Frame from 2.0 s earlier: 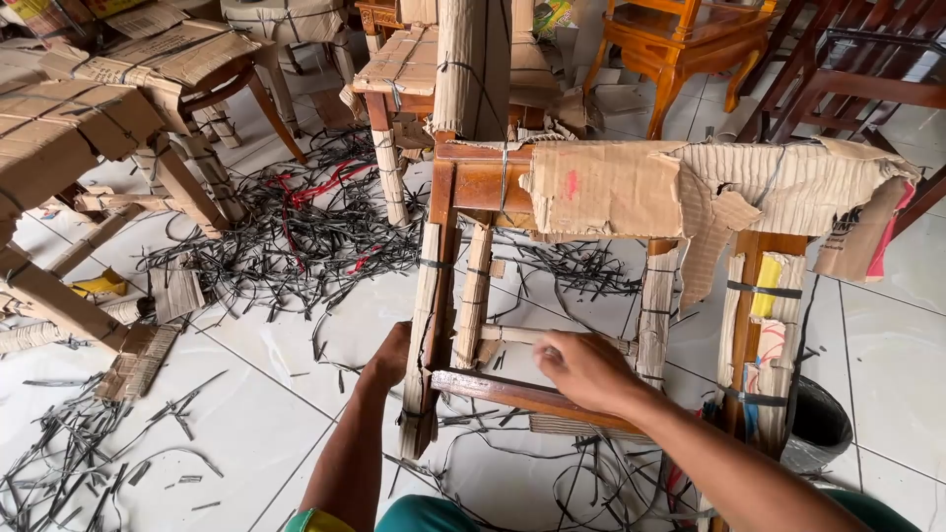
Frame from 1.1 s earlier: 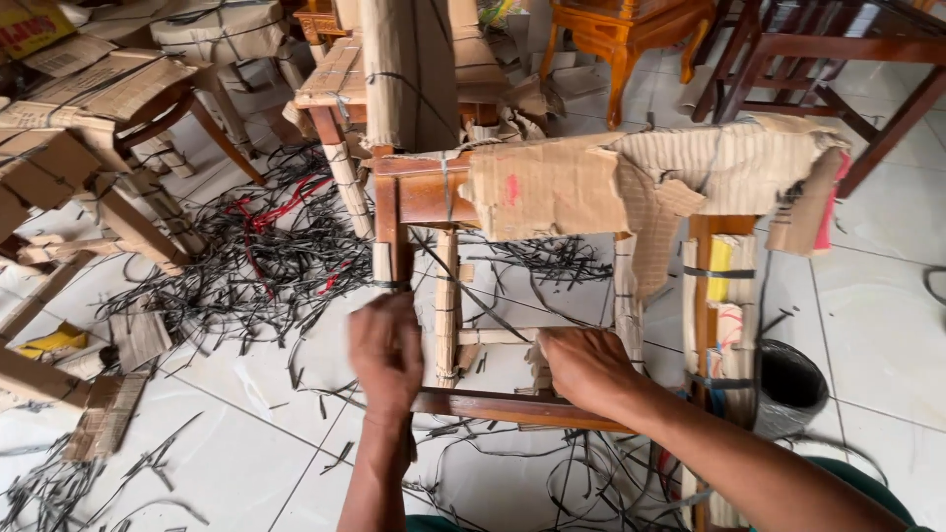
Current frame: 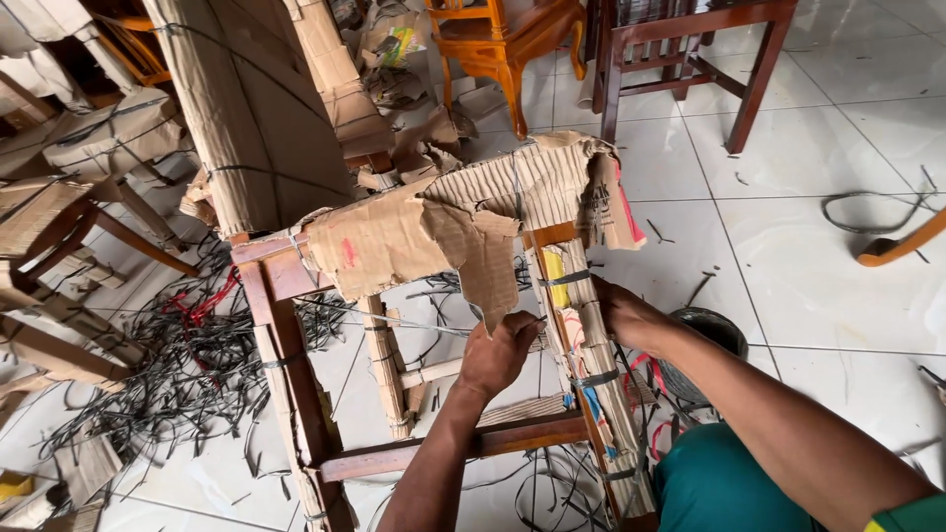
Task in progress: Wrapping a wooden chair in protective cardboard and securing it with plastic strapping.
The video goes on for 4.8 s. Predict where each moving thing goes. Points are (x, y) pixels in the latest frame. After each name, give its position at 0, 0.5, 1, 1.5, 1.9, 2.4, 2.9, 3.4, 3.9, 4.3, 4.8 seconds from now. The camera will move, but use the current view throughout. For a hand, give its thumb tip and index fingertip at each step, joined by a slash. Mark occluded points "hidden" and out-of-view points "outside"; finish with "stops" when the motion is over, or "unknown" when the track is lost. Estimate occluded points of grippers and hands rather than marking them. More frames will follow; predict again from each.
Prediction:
wooden chair wrapped in cardboard: (421, 266) (421, 266) (442, 262) (443, 273) (445, 311) (422, 367) (374, 360) (359, 349) (359, 340) stops
length of gray plastic strapping: (451, 330) (641, 314) (622, 262) (497, 108) (485, 183) (469, 287) (448, 416) (454, 430) (501, 335) (479, 298) (528, 274)
left hand: (535, 327)/(537, 328) (508, 332)/(491, 322) (324, 473)/(283, 476) (327, 473)/(337, 505) outside outside/(311, 521) (292, 498)/(303, 486) (275, 508)/(291, 509) (428, 381)/(404, 346) (468, 311)/(475, 316) (520, 295)/(527, 303)
right hand: (585, 302)/(564, 294) (621, 250)/(616, 267) (642, 156)/(630, 141) (650, 132)/(635, 126) unknown

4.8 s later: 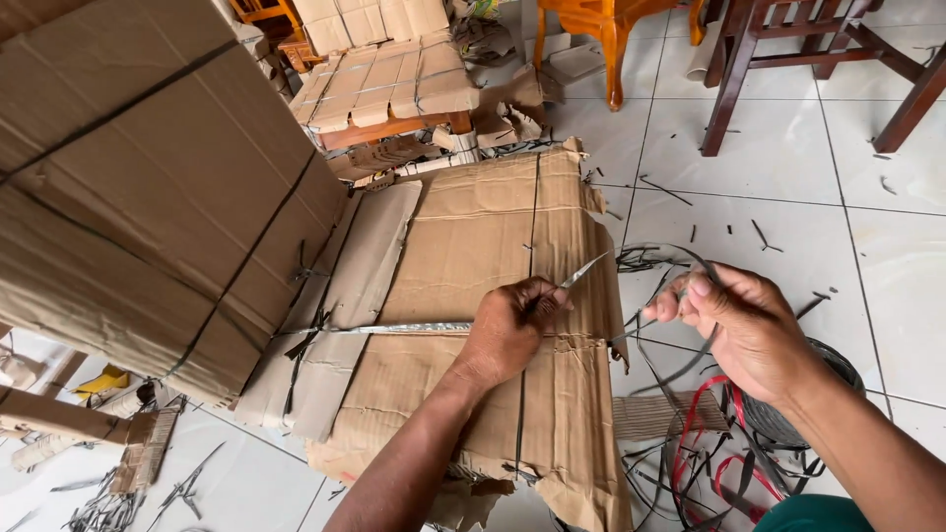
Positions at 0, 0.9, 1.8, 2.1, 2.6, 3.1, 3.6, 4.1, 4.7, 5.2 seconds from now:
length of gray plastic strapping: (569, 284) (534, 284) (470, 264) (525, 307) (615, 380) (599, 312) (543, 232) (617, 300) (636, 258) (618, 230)
left hand: (559, 304)/(565, 313) (519, 304)/(516, 311) (458, 278)/(462, 291) (520, 321)/(522, 322) (610, 389)/(617, 387) (590, 325)/(590, 326) (542, 254)/(542, 249) (596, 300)/(587, 304) (606, 276)/(605, 283) (607, 259)/(602, 275)
right hand: (696, 286)/(680, 304) (798, 236)/(781, 269) (716, 310)/(713, 336) (681, 412)/(696, 429) (695, 438)/(707, 451) (680, 392)/(696, 384) (717, 306)/(714, 314) (719, 292)/(714, 300) (716, 210)/(713, 229) (663, 157)/(658, 172)

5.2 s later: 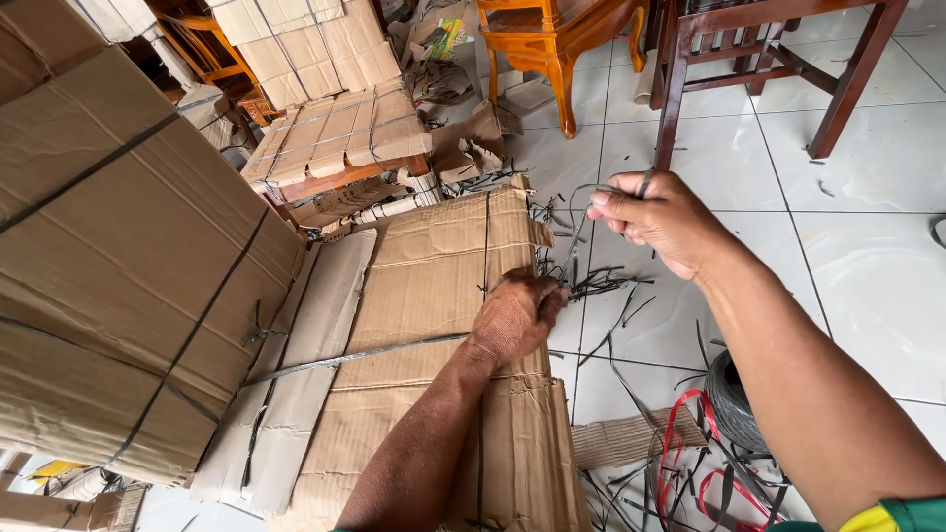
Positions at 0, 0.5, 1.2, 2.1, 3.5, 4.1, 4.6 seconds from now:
length of gray plastic strapping: (568, 266) (545, 238) (528, 248) (515, 256) (460, 285) (471, 291) (495, 297)
left hand: (561, 294)/(560, 310) (540, 275)/(552, 298) (530, 269)/(548, 290) (515, 259)/(534, 289) (365, 281)/(359, 299) (317, 328)/(289, 344) (488, 305)/(492, 284)
right hand: (599, 196)/(596, 210) (717, 126)/(704, 111) (573, 256)/(564, 252) (551, 276)/(542, 282) (525, 285)/(530, 303) (530, 290)/(534, 306) (529, 293)/(537, 307)

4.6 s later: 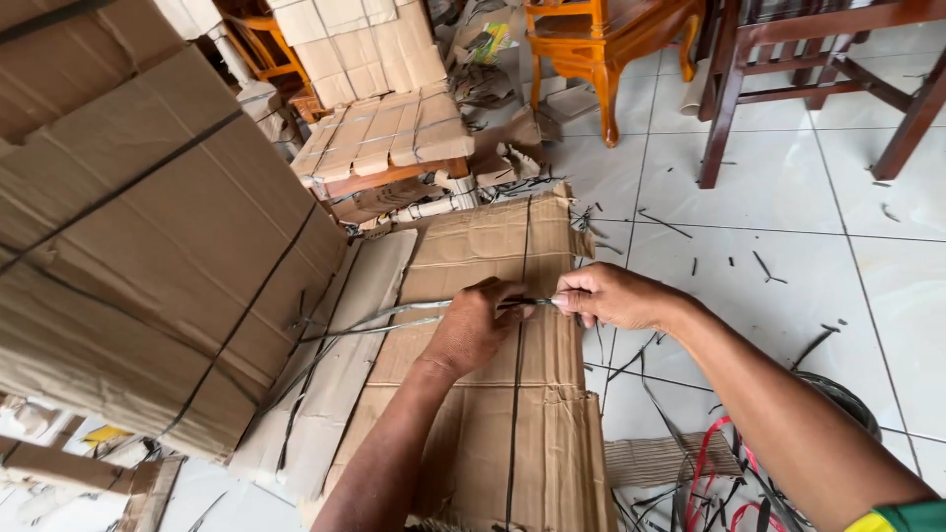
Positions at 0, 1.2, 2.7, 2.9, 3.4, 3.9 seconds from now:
length of gray plastic strapping: (525, 303) (519, 297) (450, 332) stops
left hand: (518, 311)/(523, 290) (508, 320)/(502, 301) (549, 314)/(540, 309) (541, 312)/(537, 311) (535, 307)/(533, 311) (532, 309)/(539, 309)

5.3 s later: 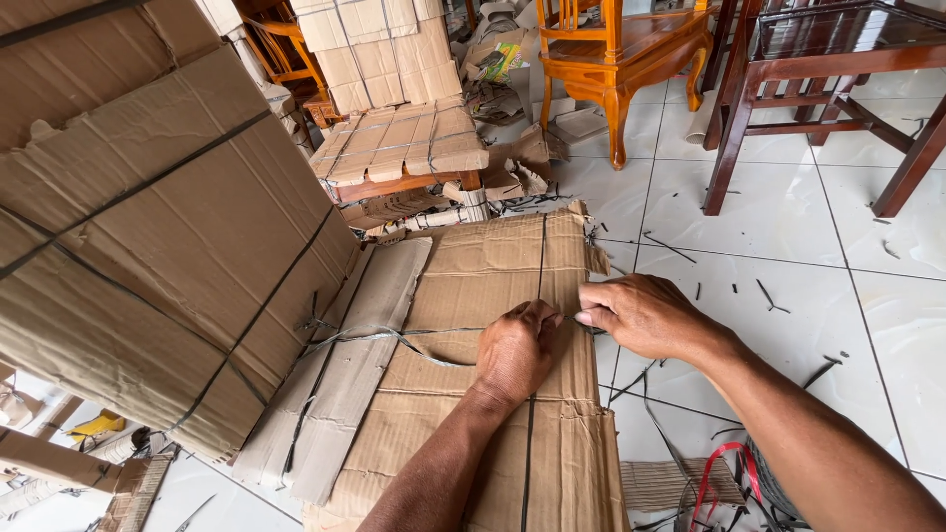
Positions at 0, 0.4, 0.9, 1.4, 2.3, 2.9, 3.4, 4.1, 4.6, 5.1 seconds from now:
length of gray plastic strapping: (466, 338) (465, 340) (467, 342) (479, 337) (506, 333) (572, 326) (526, 319) (539, 314) (535, 316) (516, 331)
left hand: (554, 321)/(551, 328) (556, 336)/(549, 335) (554, 334)/(542, 342) (564, 316)/(560, 336) (594, 283)/(597, 312) (595, 276)/(598, 307) (663, 283)/(647, 284) (592, 340)/(598, 302) (597, 336)/(599, 293) (593, 335)/(590, 305)
right hand: (593, 311)/(603, 324) (603, 327)/(611, 344) (601, 324)/(600, 341) (593, 318)/(597, 337) (626, 316)/(627, 333) (621, 323)/(627, 337) (614, 322)/(602, 319) (610, 323)/(604, 328) (622, 319)/(614, 311) (609, 346)/(603, 345)

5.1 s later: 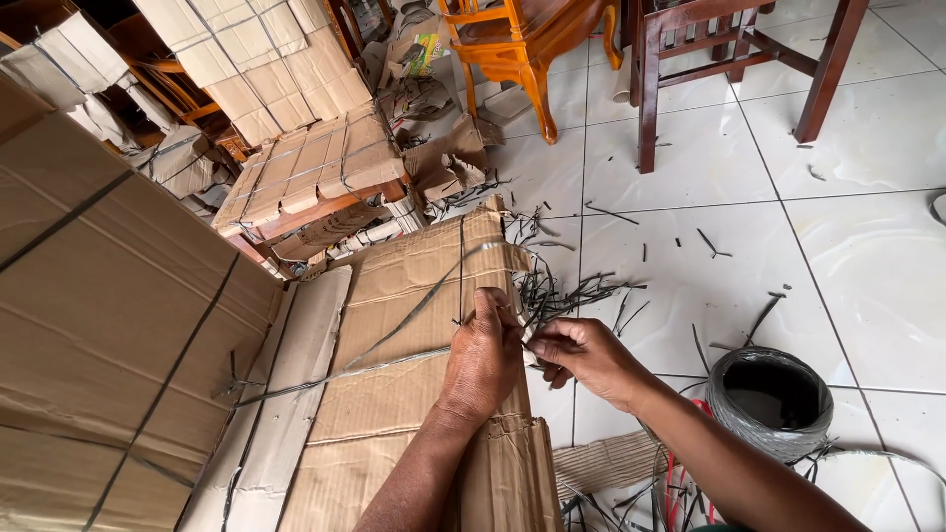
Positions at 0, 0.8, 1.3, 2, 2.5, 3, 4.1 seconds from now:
left hand: (514, 337)/(505, 307) (517, 339)/(505, 307) (518, 342)/(504, 310) (513, 340)/(499, 309) (511, 335)/(506, 323) (524, 341)/(522, 331) (501, 338)/(503, 316)
right hand: (533, 344)/(530, 342) (534, 328)/(538, 325) (533, 322)/(532, 321) (530, 335)/(524, 326) (531, 331)/(522, 329) (533, 323)/(525, 321) (536, 331)/(531, 340)

